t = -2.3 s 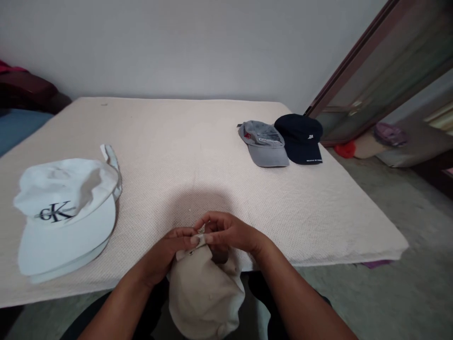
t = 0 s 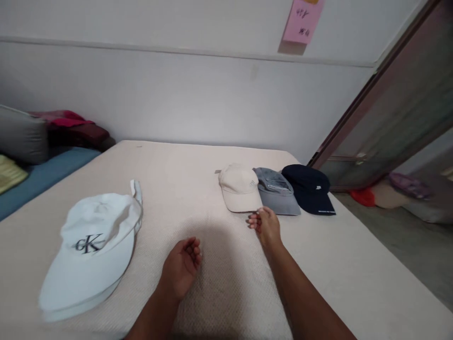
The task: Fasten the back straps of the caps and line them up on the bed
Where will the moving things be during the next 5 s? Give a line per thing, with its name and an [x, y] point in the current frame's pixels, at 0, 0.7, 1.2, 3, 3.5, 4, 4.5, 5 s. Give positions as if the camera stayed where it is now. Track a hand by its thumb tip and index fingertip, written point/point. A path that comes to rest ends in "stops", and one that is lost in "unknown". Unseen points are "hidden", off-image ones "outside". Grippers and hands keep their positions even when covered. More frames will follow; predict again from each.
white CK logo cap: [92, 246] [92, 246] [92, 246] [230, 298] [218, 292] [221, 335] [227, 336] outside
left hand: [194, 241]/[193, 240] [144, 257]/[141, 257] [128, 267]/[128, 267] [194, 253]/[204, 253] [188, 253]/[194, 241] [208, 286]/[214, 275] [214, 280]/[220, 271] [217, 268]/[220, 274]
right hand: [259, 208]/[260, 208] [247, 224]/[246, 222] [247, 223]/[246, 221] [261, 269]/[249, 242] [256, 289]/[244, 264] [257, 285]/[251, 275] [260, 257]/[253, 249] [252, 282]/[247, 279]

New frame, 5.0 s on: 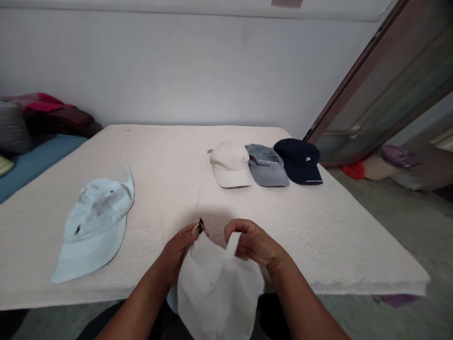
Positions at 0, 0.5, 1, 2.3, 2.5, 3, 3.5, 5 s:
white CK logo cap: [218, 288] [221, 288] [223, 293] [222, 293] [223, 296] [224, 300] [224, 299] [223, 305]
left hand: [202, 229]/[206, 235] [203, 227]/[208, 231] [208, 237]/[210, 239] [214, 238]/[214, 241] [216, 241]/[218, 243] [218, 244]/[220, 249] [217, 242]/[219, 247] [220, 246]/[219, 252]
right hand: [233, 237]/[230, 236] [249, 208]/[229, 217] [226, 238]/[224, 239] [232, 233]/[233, 238] [231, 239]/[230, 241] [228, 243]/[233, 246] [229, 238]/[232, 241] [226, 245]/[226, 247]

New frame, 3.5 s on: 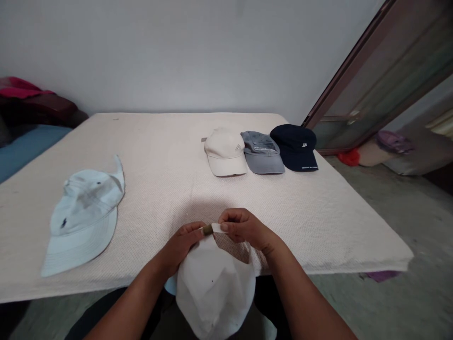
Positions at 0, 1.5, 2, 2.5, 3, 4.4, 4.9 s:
right hand: [221, 226]/[224, 229] [218, 232]/[218, 235] [216, 234]/[220, 237] [217, 236]/[219, 238] [215, 236]/[207, 228] [217, 230]/[224, 233] [216, 232]/[211, 224]

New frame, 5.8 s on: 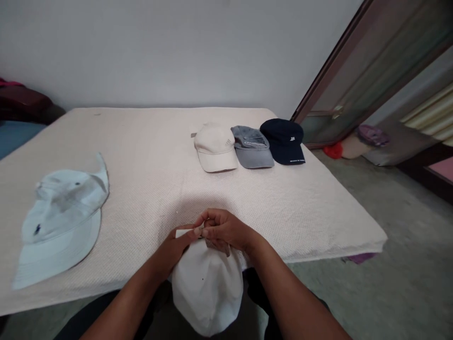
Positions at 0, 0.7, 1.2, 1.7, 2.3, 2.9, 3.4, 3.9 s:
white CK logo cap: [207, 284] [197, 229] [303, 187] [309, 196] [318, 196] [318, 196] [318, 196] [322, 193]
left hand: [202, 229]/[209, 234] [162, 194]/[175, 188] [217, 208]/[224, 205] [215, 212]/[220, 208] [190, 214]/[192, 212] [148, 218]/[150, 216] [174, 217]/[176, 215] [179, 217]/[180, 214]
right hand: [201, 232]/[198, 227] [251, 230]/[242, 219] [348, 194]/[343, 189] [353, 200]/[345, 197] [260, 207]/[255, 205] [210, 215]/[203, 214] [286, 203]/[285, 206] [304, 210]/[302, 215]

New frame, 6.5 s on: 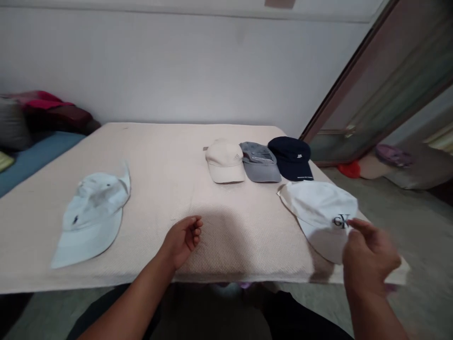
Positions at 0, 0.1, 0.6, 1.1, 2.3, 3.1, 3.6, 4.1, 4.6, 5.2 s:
pale blue polo cap: [92, 215] [92, 215] [92, 215] [92, 215] [189, 243] [190, 251] [205, 265] [201, 269] [203, 275] [203, 283]
left hand: [198, 220]/[199, 219] [194, 220]/[195, 219] [133, 215]/[132, 213] [76, 217]/[67, 212] [143, 215]/[144, 218] [164, 247]/[172, 237] [179, 258]/[190, 237] [186, 237]/[194, 224] [193, 229]/[202, 226] [194, 231]/[193, 236]
right hand: [350, 230]/[351, 219] [311, 222]/[309, 214] [201, 235]/[196, 235] [181, 237]/[178, 237] [210, 207]/[203, 207] [222, 215]/[215, 212] [229, 209]/[227, 209] [232, 218]/[229, 210] [239, 210]/[238, 206] [216, 227]/[217, 229]

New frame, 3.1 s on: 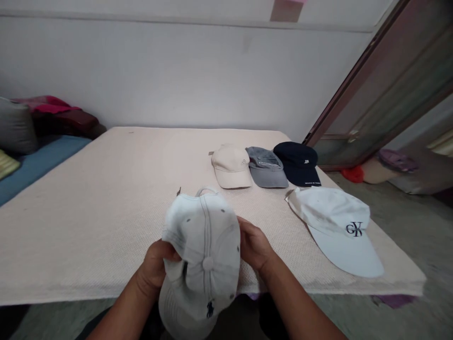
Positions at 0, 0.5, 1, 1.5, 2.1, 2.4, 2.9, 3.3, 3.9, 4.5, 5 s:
pale blue polo cap: [201, 260] [217, 276] [213, 280] [217, 287] [216, 295] [217, 294] [217, 297] [218, 299] [218, 302] stops
left hand: [179, 258]/[186, 247] [194, 269]/[204, 246] [199, 246]/[206, 232] [206, 238]/[214, 234] [207, 240]/[206, 245] [210, 237]/[212, 243] [213, 239]/[216, 246] [214, 241]/[217, 247] [215, 244]/[215, 255] [215, 243]/[208, 255] [214, 244]/[211, 256]
right hand: [235, 223]/[227, 220] [242, 217]/[240, 217] [246, 226]/[243, 219] [253, 219]/[252, 215] [231, 236]/[230, 238] [232, 226]/[235, 231] [226, 234]/[228, 237] [223, 240]/[228, 245] [222, 244]/[228, 248] [220, 246]/[224, 250] [218, 245]/[223, 250]

